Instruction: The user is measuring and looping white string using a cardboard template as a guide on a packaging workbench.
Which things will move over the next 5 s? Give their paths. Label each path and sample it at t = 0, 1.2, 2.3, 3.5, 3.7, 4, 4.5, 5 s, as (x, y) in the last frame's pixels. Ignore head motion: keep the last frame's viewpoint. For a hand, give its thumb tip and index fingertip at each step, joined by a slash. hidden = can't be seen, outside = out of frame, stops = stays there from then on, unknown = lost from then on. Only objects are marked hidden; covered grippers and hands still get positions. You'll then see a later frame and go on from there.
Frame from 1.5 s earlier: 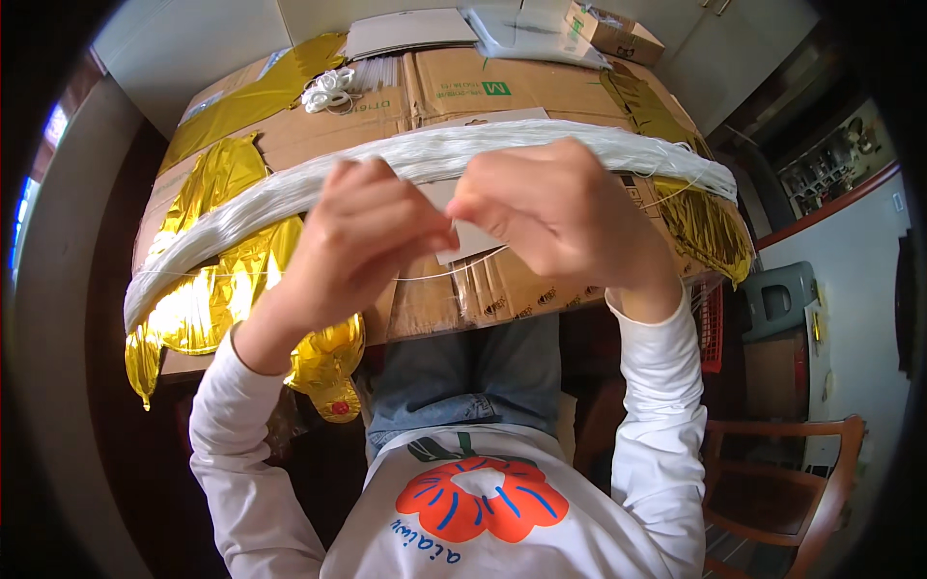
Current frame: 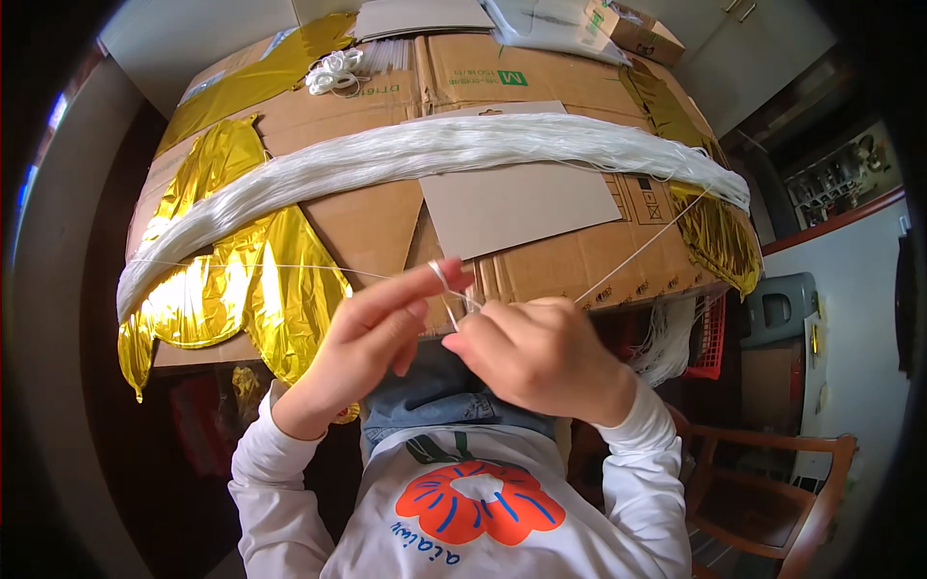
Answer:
single white string: (452, 291) (422, 331) (440, 384) (459, 410) (447, 375) (413, 338) (425, 290) (449, 379)
left hand: (431, 311)/(457, 274) (378, 323)/(414, 353) (423, 420)/(432, 396) (456, 428)/(464, 412) (452, 410)/(443, 396) (423, 365)/(424, 360) (380, 292)/(435, 268) (448, 384)/(445, 391)
right hand: (462, 345)/(491, 348) (460, 339)/(482, 336) (463, 436)/(511, 411) (478, 409)/(526, 395) (477, 374)/(520, 359) (477, 382)/(517, 368) (468, 395)/(499, 387) (489, 361)/(530, 349)

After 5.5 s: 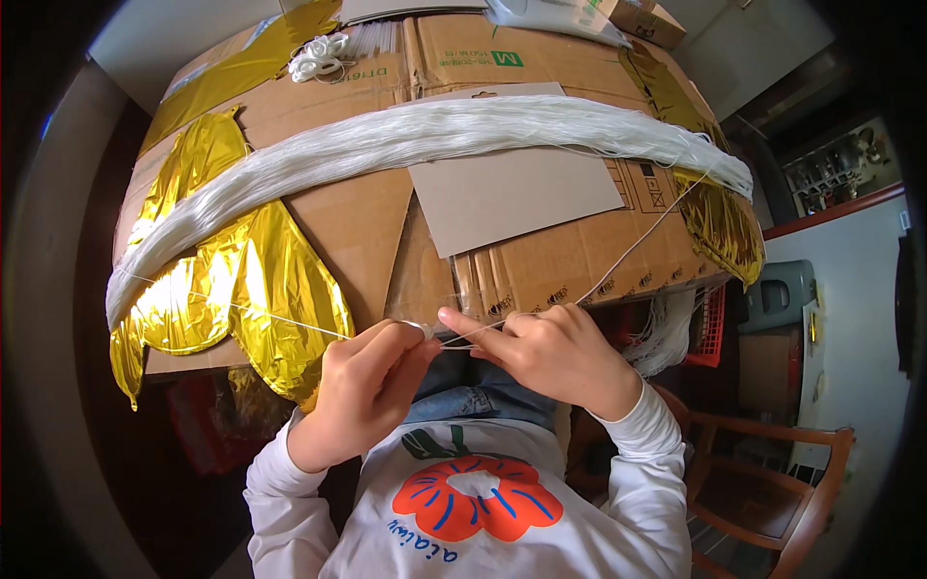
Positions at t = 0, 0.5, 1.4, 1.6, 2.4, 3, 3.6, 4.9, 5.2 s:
single white string: (426, 334) (460, 429) (375, 312) (415, 334) (444, 407) (466, 415) (472, 419) (416, 334) (486, 397)
left hand: (428, 352)/(418, 354) (447, 446)/(427, 445) (336, 273)/(368, 296) (391, 315)/(437, 344) (424, 404)/(435, 417) (441, 455)/(424, 433) (450, 458)/(444, 438) (307, 358)/(455, 343) (478, 438)/(480, 411)
right hand: (490, 356)/(459, 307) (520, 429)/(502, 391) (530, 457)/(538, 464) (545, 454)/(558, 445) (488, 399)/(524, 389) (491, 414)/(526, 396) (522, 436)/(562, 399) (475, 387)/(510, 371) (512, 395)/(543, 372)

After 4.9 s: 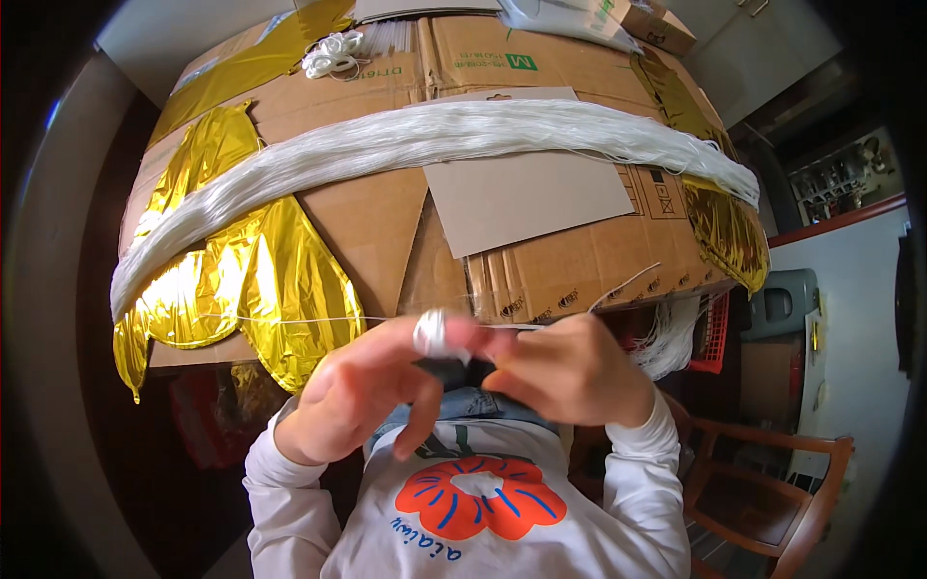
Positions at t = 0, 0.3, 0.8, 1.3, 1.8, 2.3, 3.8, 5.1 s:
single white string: (432, 333) (497, 397) (494, 437) (484, 379) (426, 288) (396, 219) (380, 174) hidden
left hand: (327, 354)/(471, 342) (490, 437)/(491, 411) (486, 473)/(475, 451) (480, 413)/(481, 379) (427, 365)/(463, 287) (337, 197)/(432, 215) (329, 130)/(387, 211) (471, 254)/(482, 299)
right hand: (487, 387)/(521, 371) (523, 396)/(554, 373) (518, 423)/(544, 396) (500, 417)/(533, 403) (469, 402)/(498, 385) (472, 289)/(493, 275) (475, 223)/(489, 219) (461, 310)/(476, 285)

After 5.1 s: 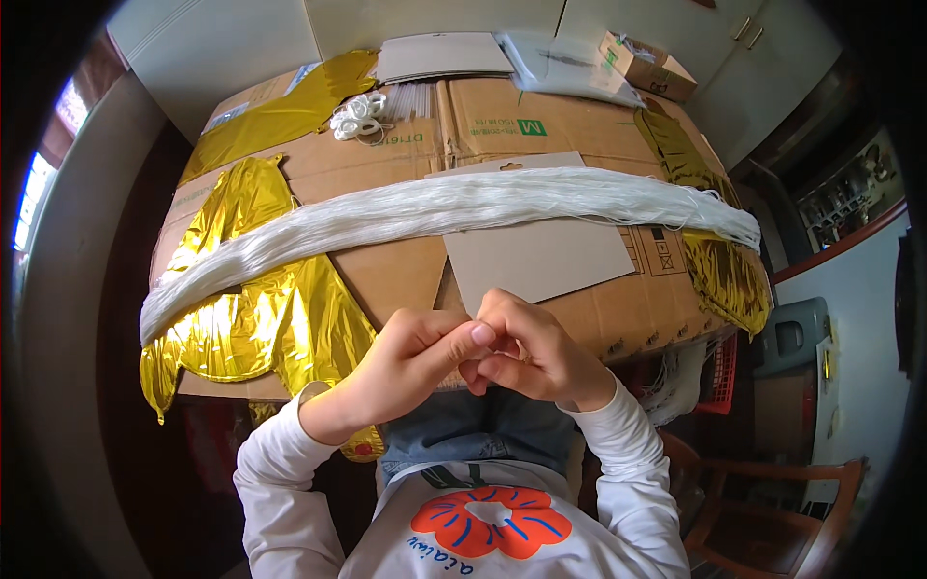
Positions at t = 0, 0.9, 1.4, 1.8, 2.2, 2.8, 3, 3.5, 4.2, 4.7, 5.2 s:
single white string: hidden (482, 359) (464, 395) (492, 356) (491, 316) (490, 256) (480, 242) (491, 222) (517, 277) (522, 262) (519, 268)
left hand: (486, 325)/(494, 360) (486, 336)/(495, 357) (452, 392)/(470, 397) (481, 358)/(496, 367) (473, 337)/(490, 334) (457, 263)/(487, 262) (444, 255)/(472, 243) (418, 223)/(492, 212) (502, 332)/(522, 275) (516, 322)/(522, 256) (519, 317)/(527, 275)
right hand: (476, 370)/(489, 349) (458, 388)/(482, 357) (466, 410)/(484, 390) (483, 378)/(502, 360) (473, 346)/(487, 325) (478, 275)/(496, 257) (477, 260)/(486, 221) (507, 286)/(536, 235) (534, 309)/(541, 302) (528, 279)/(537, 271) (520, 281)/(537, 269)

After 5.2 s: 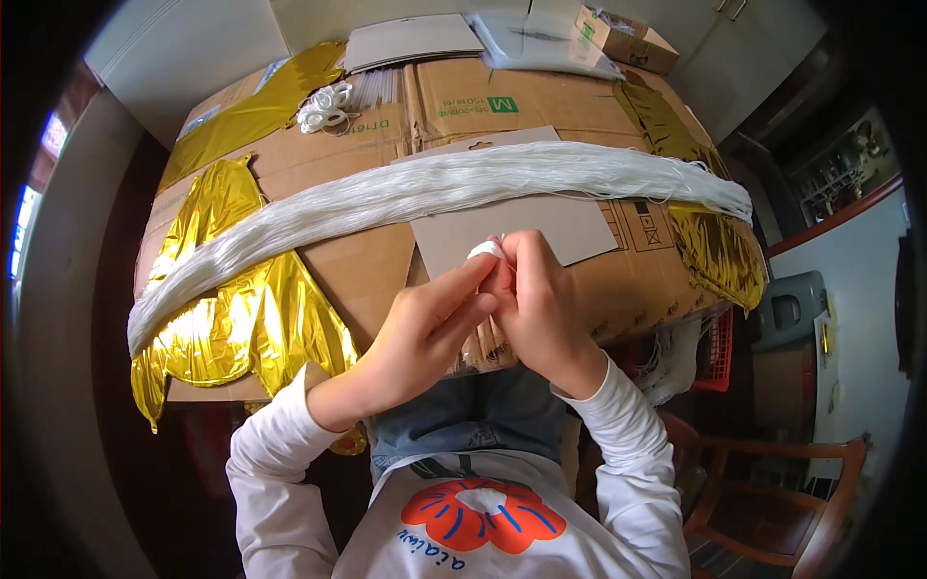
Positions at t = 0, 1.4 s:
single white string: (485, 250) (318, 100)
left hand: (487, 302)/(496, 257) (199, 456)/(202, 446)
right hand: (487, 264)/(505, 250) (307, 91)/(325, 84)

